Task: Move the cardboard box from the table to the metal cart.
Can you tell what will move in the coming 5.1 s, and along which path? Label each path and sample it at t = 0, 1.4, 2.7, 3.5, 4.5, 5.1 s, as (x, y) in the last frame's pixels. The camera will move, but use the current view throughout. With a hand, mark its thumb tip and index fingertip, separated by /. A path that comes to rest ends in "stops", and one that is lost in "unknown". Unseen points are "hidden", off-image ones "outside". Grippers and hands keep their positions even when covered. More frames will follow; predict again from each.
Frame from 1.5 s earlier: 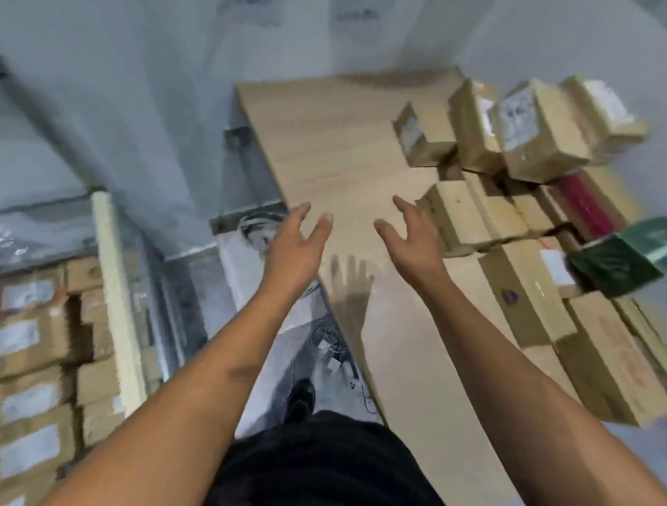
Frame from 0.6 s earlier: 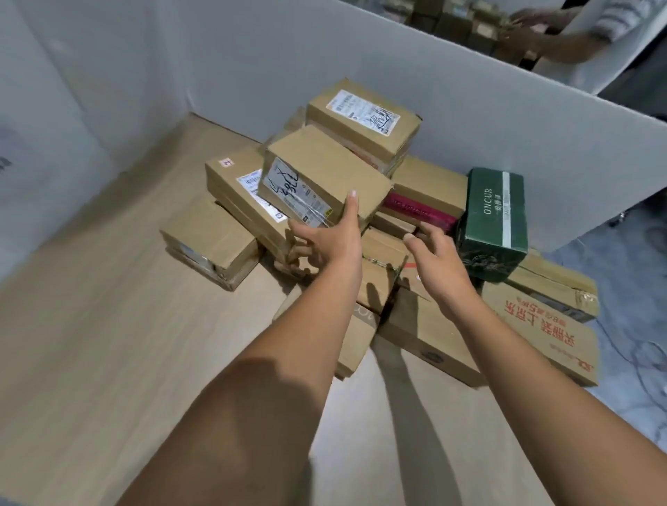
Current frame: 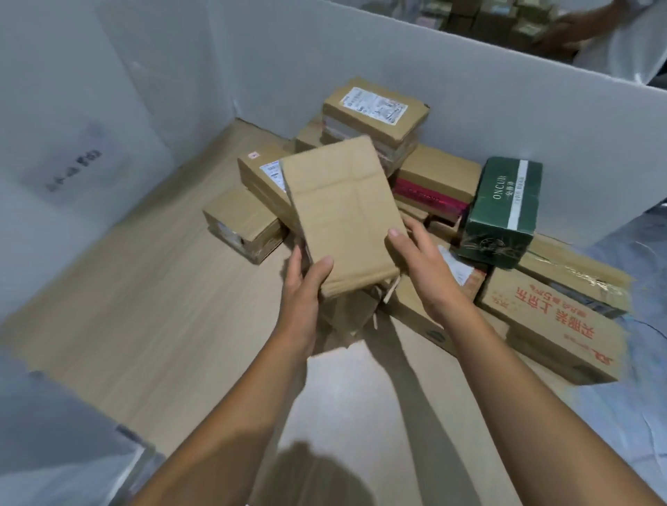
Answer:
plain brown box with side label: (340, 217) outside outside stops
narrow box with label marked 7022: (267, 179) hidden hidden hidden (278, 183) (283, 187)
left hand: (334, 258)/(312, 238) outside outside outside (282, 191)/(262, 176) (281, 206)/(261, 175)
right hand: (387, 229)/(391, 215) outside outside outside (317, 204)/(339, 195) (299, 193)/(307, 193)

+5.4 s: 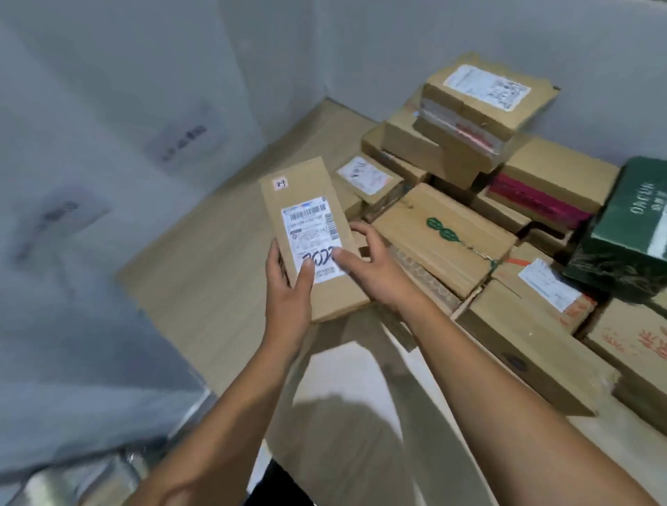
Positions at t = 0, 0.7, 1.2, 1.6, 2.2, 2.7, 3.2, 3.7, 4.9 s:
narrow box with label marked 7022: (313, 238) outside outside outside outside outside stops
left hand: (312, 259)/(283, 239) outside outside outside outside outside outside outside (576, 381)/(562, 342)
right hand: (334, 252)/(344, 229) outside outside outside outside outside outside outside (641, 405)/(646, 373)

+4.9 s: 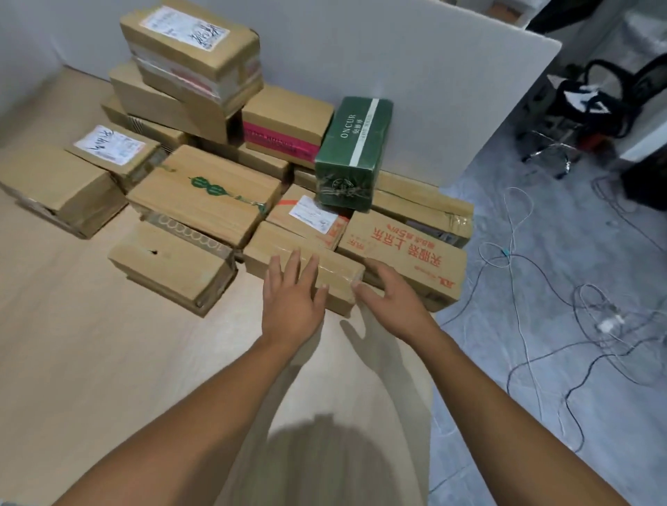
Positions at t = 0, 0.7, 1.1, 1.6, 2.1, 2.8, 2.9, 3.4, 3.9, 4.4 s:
long narrow box with clear tape: (303, 266) (296, 289) outside outside hidden hidden outside outside outside outside
left hand: (323, 281)/(313, 254) (307, 312)/(300, 291) outside outside unknown
right hand: (354, 279)/(362, 256) (315, 292)/(310, 286) outside/(193, 495) outside outside unknown

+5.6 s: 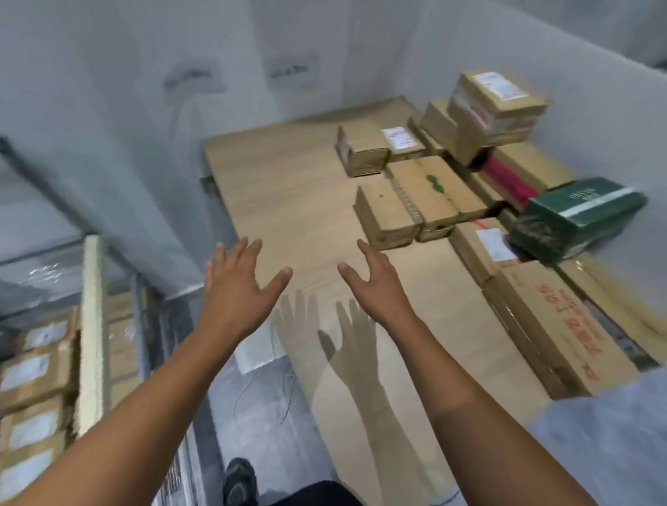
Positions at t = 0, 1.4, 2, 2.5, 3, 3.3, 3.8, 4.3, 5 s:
small box with hole and circle-patterned tape: (387, 212) (295, 193) outside outside outside outside outside stops
left hand: (285, 265)/(255, 239) (292, 206)/(287, 200) outside outside outside outside outside (20, 441)/outside (279, 222)/(270, 210)
right hand: (342, 261)/(359, 237) (309, 199)/(327, 213) outside outside outside outside outside (47, 387)/(61, 356) (346, 226)/(367, 219)

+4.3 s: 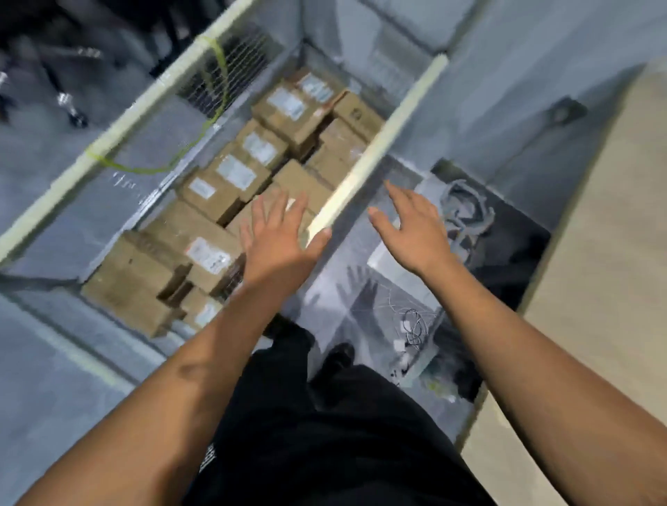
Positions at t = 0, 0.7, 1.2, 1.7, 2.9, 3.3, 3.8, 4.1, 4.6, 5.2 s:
flat box with green leaf print: outside outside outside outside (493, 192) (245, 147) (191, 199) (185, 221) (178, 230) (178, 230)
left hand: (326, 226)/(302, 193) outside outside outside (476, 225)/(432, 177) (238, 180)/(185, 175) (192, 215)/(160, 229) (185, 241)/(160, 242) (197, 234)/(171, 228) (344, 262)/(336, 221)
right hand: (370, 207)/(386, 182) outside outside outside (518, 228)/(562, 197) (281, 162)/(303, 110) (210, 193)/(213, 164) (205, 218)/(204, 190) (196, 204)/(196, 182) (418, 276)/(457, 249)

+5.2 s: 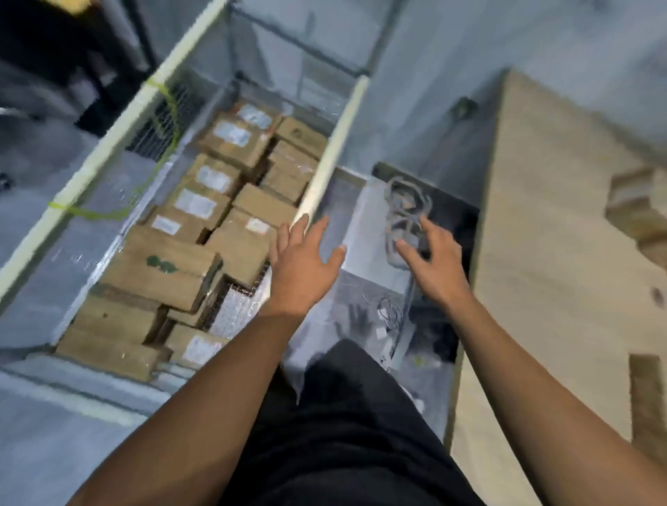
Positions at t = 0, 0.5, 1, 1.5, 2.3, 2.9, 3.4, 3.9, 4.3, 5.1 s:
brown box with red Chinese lettering: outside outside outside outside outside (526, 499) (333, 451) (244, 358) (217, 251) (191, 214)
worn brown box with shiny tape seam: outside outside outside outside outside outside (443, 451) (319, 309) (269, 198) (206, 172)
left hand: (340, 244)/(324, 214) (589, 488)/(582, 434) outside outside outside outside/(518, 500) outside/(304, 467) (252, 377)/(223, 367) (215, 256)/(188, 261) (200, 206)/(166, 220)
right hand: (398, 242)/(420, 218) outside outside outside outside outside (468, 495)/(479, 426) (333, 315)/(324, 264) (275, 197)/(274, 166) (216, 174)/(206, 160)

